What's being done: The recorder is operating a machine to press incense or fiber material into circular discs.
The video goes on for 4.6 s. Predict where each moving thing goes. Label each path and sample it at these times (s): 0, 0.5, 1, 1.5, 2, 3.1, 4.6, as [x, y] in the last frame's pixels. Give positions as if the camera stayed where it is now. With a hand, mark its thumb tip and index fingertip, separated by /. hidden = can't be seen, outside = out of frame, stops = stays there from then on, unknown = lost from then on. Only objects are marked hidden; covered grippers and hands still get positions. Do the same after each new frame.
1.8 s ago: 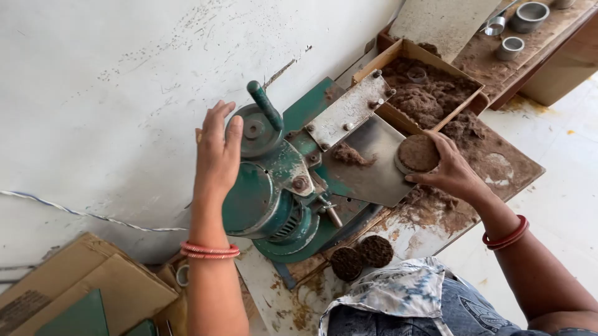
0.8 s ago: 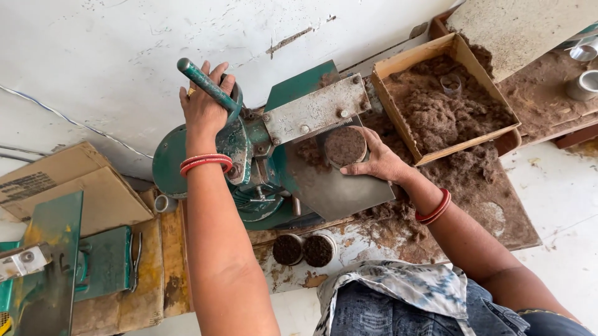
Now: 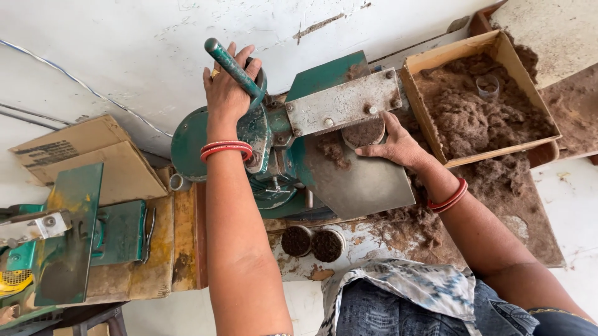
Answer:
round metal ring mould packed with brown fiber: [363, 131] [363, 125] [364, 150] [357, 136] [358, 129] [356, 137] [362, 134]
right hand: [359, 154]/[384, 111] [358, 135]/[369, 107] [371, 181]/[375, 125] [359, 156]/[381, 116] [358, 132]/[365, 108] [358, 149]/[367, 111] [360, 144]/[373, 118]

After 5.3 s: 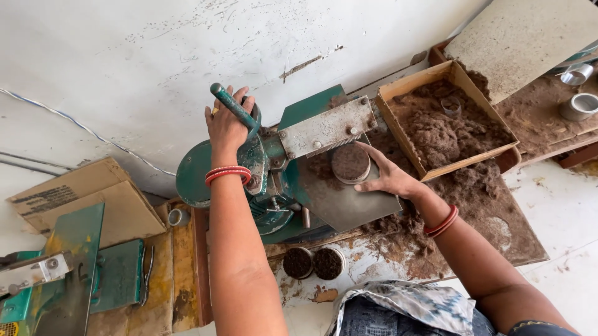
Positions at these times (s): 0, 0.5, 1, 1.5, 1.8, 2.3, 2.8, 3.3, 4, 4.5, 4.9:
round metal ring mould packed with brown fiber: [350, 163] [344, 150] [345, 147] [353, 160] [347, 151] [345, 148] [353, 159] [348, 146] [353, 163] [347, 149] [347, 147]
right hand: [357, 191]/[358, 142] [346, 165]/[359, 132] [345, 156]/[352, 127] [354, 181]/[360, 142] [349, 165]/[363, 132] [349, 161]/[354, 131] [354, 182]/[358, 144] [346, 154]/[352, 130] [359, 189]/[359, 143] [348, 161]/[361, 130] [348, 158]/[354, 126]

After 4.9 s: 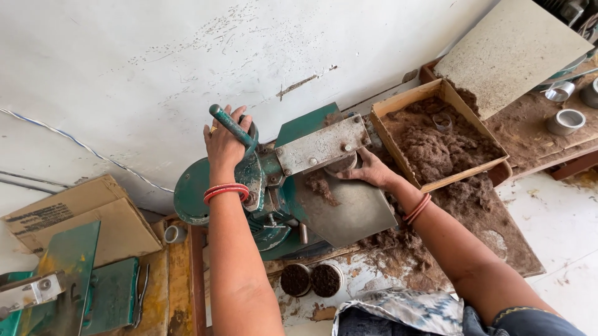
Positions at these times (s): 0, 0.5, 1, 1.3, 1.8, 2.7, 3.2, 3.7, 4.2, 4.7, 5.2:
round metal ring mould packed with brown fiber: [340, 165] [346, 177] [341, 164] [343, 167] [346, 173] [435, 198] [324, 322] hidden hidden hidden [281, 280]
round metal ring mould packed with dark brown fiber: [326, 280] [326, 280] [326, 280] [326, 280] [326, 280] [326, 280] [326, 280] [328, 272] [359, 210] [365, 166] [356, 152]
right hand: [341, 176]/[347, 145] [348, 198]/[352, 161] [340, 168]/[340, 146] [346, 185]/[353, 150] [348, 193]/[355, 156] [423, 217]/[435, 184] outside/[316, 301] [337, 291]/[327, 261] [359, 236]/[348, 192] [364, 192]/[370, 149] [354, 183]/[364, 142]

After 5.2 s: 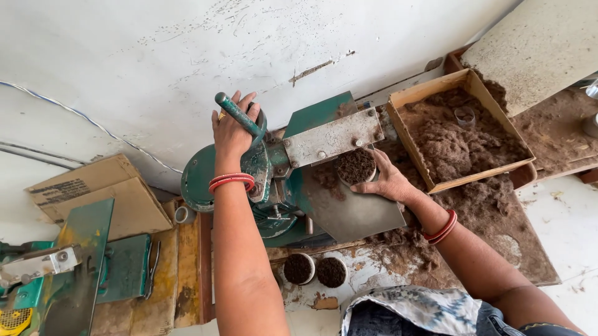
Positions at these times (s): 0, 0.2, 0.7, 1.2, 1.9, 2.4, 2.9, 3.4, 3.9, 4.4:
right hand: [355, 191]/[370, 148] [354, 189]/[368, 145] [348, 179]/[362, 147] [349, 175]/[355, 147] [356, 189]/[365, 151] [356, 171]/[356, 145] [355, 178]/[361, 149] [358, 193]/[363, 158] [357, 175]/[361, 147] [355, 174]/[356, 149]

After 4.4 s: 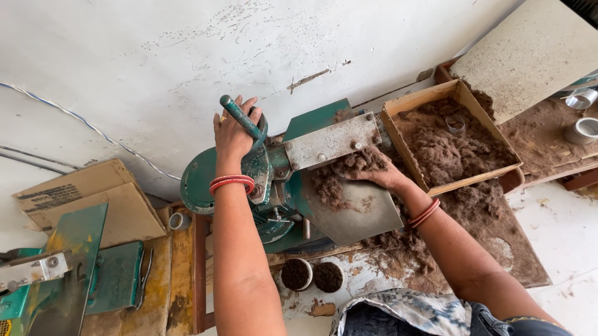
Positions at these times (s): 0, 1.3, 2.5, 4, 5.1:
right hand: [352, 177]/[352, 153] [350, 174]/[348, 159] [357, 178]/[353, 162] [350, 179]/[352, 155] [353, 187]/[354, 175]

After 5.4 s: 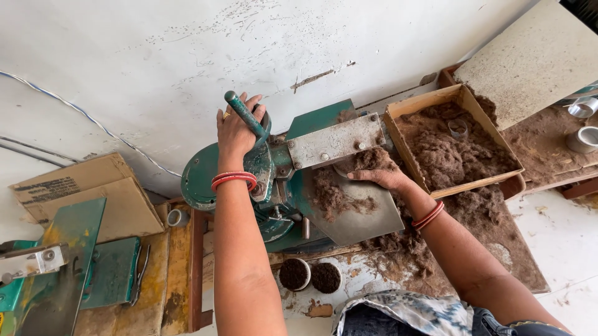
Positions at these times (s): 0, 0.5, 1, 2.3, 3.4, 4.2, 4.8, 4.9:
round metal ring mould packed with dark brown fiber: [349, 167] [352, 168] [352, 174] [357, 177] [354, 169] [350, 167] [353, 168] [363, 181]
right hand: [351, 176]/[349, 171] [358, 180]/[358, 155] [355, 192]/[357, 163] [359, 200]/[359, 161] [356, 188]/[361, 159] [353, 178]/[355, 159] [356, 184]/[354, 161] [372, 197]/[363, 166]

